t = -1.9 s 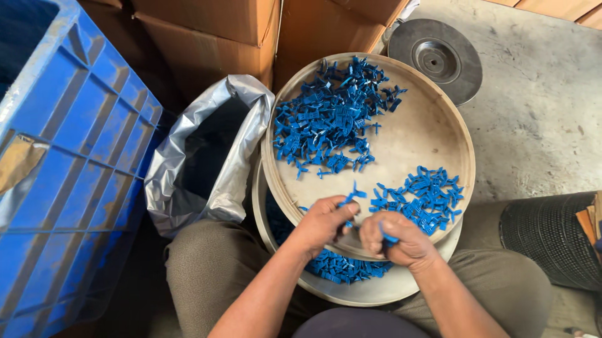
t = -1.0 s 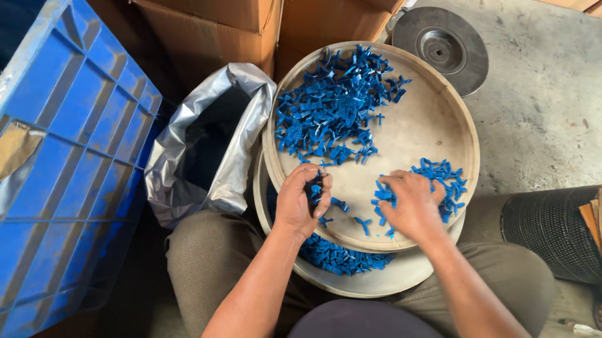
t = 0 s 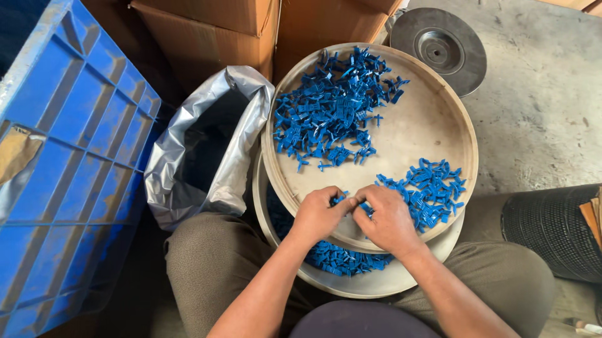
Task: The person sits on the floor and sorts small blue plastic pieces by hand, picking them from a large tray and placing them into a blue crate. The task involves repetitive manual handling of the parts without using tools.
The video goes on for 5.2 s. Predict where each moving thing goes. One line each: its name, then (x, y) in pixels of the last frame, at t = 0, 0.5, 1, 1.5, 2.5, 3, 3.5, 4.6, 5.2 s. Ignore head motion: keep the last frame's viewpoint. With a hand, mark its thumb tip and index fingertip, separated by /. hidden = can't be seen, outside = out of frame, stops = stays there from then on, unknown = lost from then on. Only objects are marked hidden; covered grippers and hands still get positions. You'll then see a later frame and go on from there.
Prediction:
handful of blue plastic pieces: (337, 199) (322, 187) (321, 198) (331, 230) (183, 138) hidden hidden hidden hidden
left hand: (354, 203)/(342, 205) (337, 185)/(333, 192) (347, 201)/(332, 209) (349, 211)/(342, 221) (181, 118)/(188, 120) (351, 187)/(351, 165) (365, 170)/(369, 165) (306, 167)/(306, 164) (294, 159)/(305, 160)
right hand: (358, 209)/(358, 202) (361, 207)/(359, 201) (344, 188)/(354, 191) (371, 186)/(371, 194) (430, 195)/(430, 187) (428, 195)/(430, 186) (386, 229)/(389, 205) (359, 211)/(359, 190) (350, 225)/(346, 212)

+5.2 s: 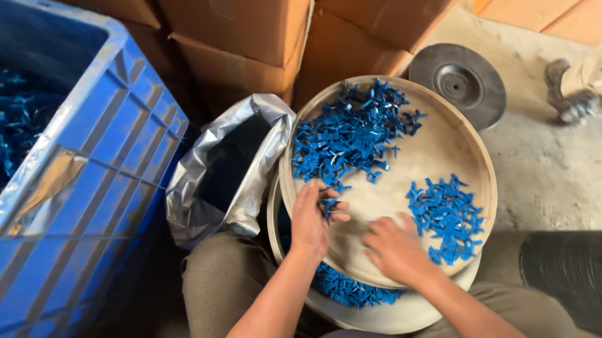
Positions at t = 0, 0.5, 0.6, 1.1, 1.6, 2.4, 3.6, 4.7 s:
handful of blue plastic pieces: (326, 204) (294, 193) (288, 190) (308, 194) (353, 221) (351, 216) (339, 212) (319, 202)
small blue plastic piece: hidden hidden hidden (376, 207) (380, 217) (390, 216) hidden hidden
left hand: (314, 188)/(324, 190) (312, 187)/(311, 187) (299, 183)/(296, 180) (324, 189)/(320, 186) (373, 218)/(366, 220) (367, 211)/(367, 210) (329, 188)/(342, 197) (334, 195)/(331, 201)
right hand: (367, 256)/(363, 243) (342, 205)/(338, 185) (330, 210)/(326, 184) (382, 219)/(379, 209) (391, 221)/(387, 211) (395, 211)/(386, 222) (358, 205)/(357, 197) (355, 173)/(361, 152)

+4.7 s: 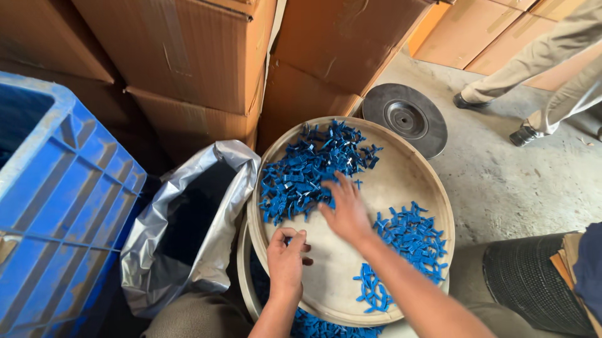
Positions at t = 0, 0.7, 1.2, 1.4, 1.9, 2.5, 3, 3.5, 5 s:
handful of blue plastic pieces: (288, 241) (285, 240) (287, 240) (286, 239) (285, 237) (319, 258) (301, 258) (301, 253) (323, 262)
left hand: (303, 233)/(300, 239) (300, 228)/(296, 233) (302, 228)/(298, 234) (300, 228)/(297, 233) (301, 227)/(297, 232) (325, 242)/(325, 255) (303, 236)/(301, 236) (303, 235)/(302, 238) (340, 258)/(331, 257)
right hand: (322, 208)/(326, 187) (349, 273)/(347, 262) (338, 255)/(336, 236) (346, 255)/(345, 243) (352, 258)/(344, 248) (344, 259)/(341, 256) (331, 269)/(337, 265) (353, 268)/(348, 257) (346, 272)/(345, 257)

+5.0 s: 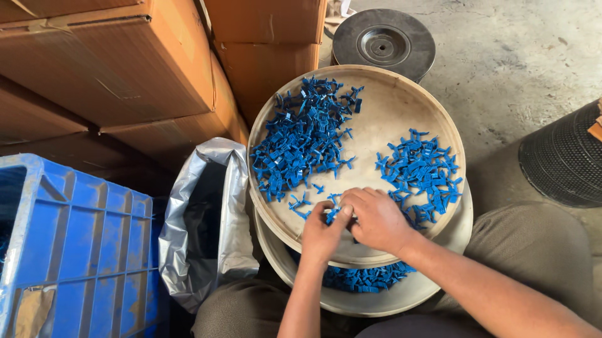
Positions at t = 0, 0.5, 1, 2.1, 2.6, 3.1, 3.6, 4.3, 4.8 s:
handful of blue plastic pieces: (330, 216) (331, 218) (321, 216) (323, 213) (306, 217) (291, 212) (276, 215) (310, 207) (308, 207)
left hand: (345, 207)/(338, 208) (338, 210)/(331, 214) (332, 205)/(329, 212) (331, 205)/(329, 207) (300, 199)/(297, 199) (277, 198)/(278, 197) (256, 202)/(262, 202) (320, 194)/(324, 201) (310, 194)/(312, 192)
right hand: (352, 218)/(346, 205) (350, 226)/(354, 220) (340, 224)/(345, 221) (345, 213)/(355, 213) (337, 214)/(332, 206) (319, 195)/(327, 187) (301, 216)/(293, 201) (341, 215)/(339, 207) (339, 205)/(338, 193)

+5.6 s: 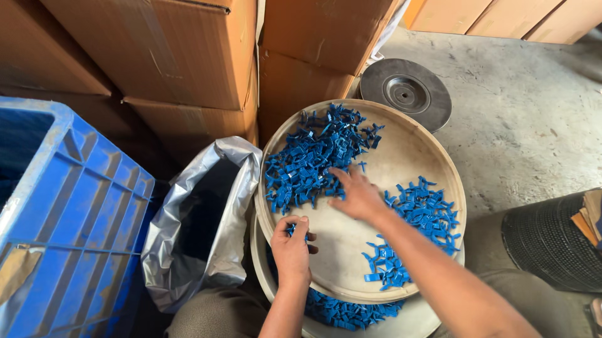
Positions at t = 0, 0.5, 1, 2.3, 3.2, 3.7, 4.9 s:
handful of blue plastic pieces: (294, 230) (297, 234) (298, 233) (324, 239) (324, 243) (327, 248) (325, 251)
small blue plastic piece: hidden hidden hidden (344, 224) (345, 226) (346, 233) (402, 199)
left hand: (305, 219)/(304, 221) (309, 223)/(307, 226) (309, 222)/(308, 226) (339, 230)/(340, 241) (319, 225)/(326, 230) (326, 222)/(328, 233) (325, 231)/(327, 232)
right hand: (332, 202)/(334, 170) (356, 253)/(352, 235) (331, 233)/(339, 231) (348, 229)/(342, 216) (353, 222)/(340, 221) (351, 231)/(340, 230) (396, 182)/(386, 184)

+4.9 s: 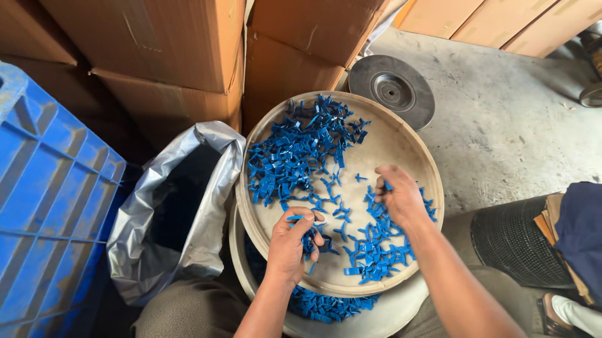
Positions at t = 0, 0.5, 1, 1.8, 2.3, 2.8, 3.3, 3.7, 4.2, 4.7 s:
handful of blue plastic pieces: (309, 237) (302, 234) (301, 232) (315, 235) (317, 230) (312, 232) (297, 229) (296, 229) (307, 232) (283, 226)
left hand: (309, 217)/(312, 218) (299, 208)/(304, 213) (301, 207)/(301, 214) (328, 219)/(325, 226) (322, 214)/(323, 225) (311, 215)/(309, 217) (295, 214)/(293, 206) (292, 206)/(294, 208) (294, 203)/(309, 211) (274, 205)/(276, 205)
right hand: (381, 169)/(371, 171) (348, 188)/(351, 184) (334, 179)/(341, 173) (338, 228)/(340, 222) (338, 230)/(341, 223) (374, 215)/(381, 208) (328, 259)/(326, 251) (323, 262)/(321, 254) (330, 230)/(330, 214) (317, 230)/(307, 216)

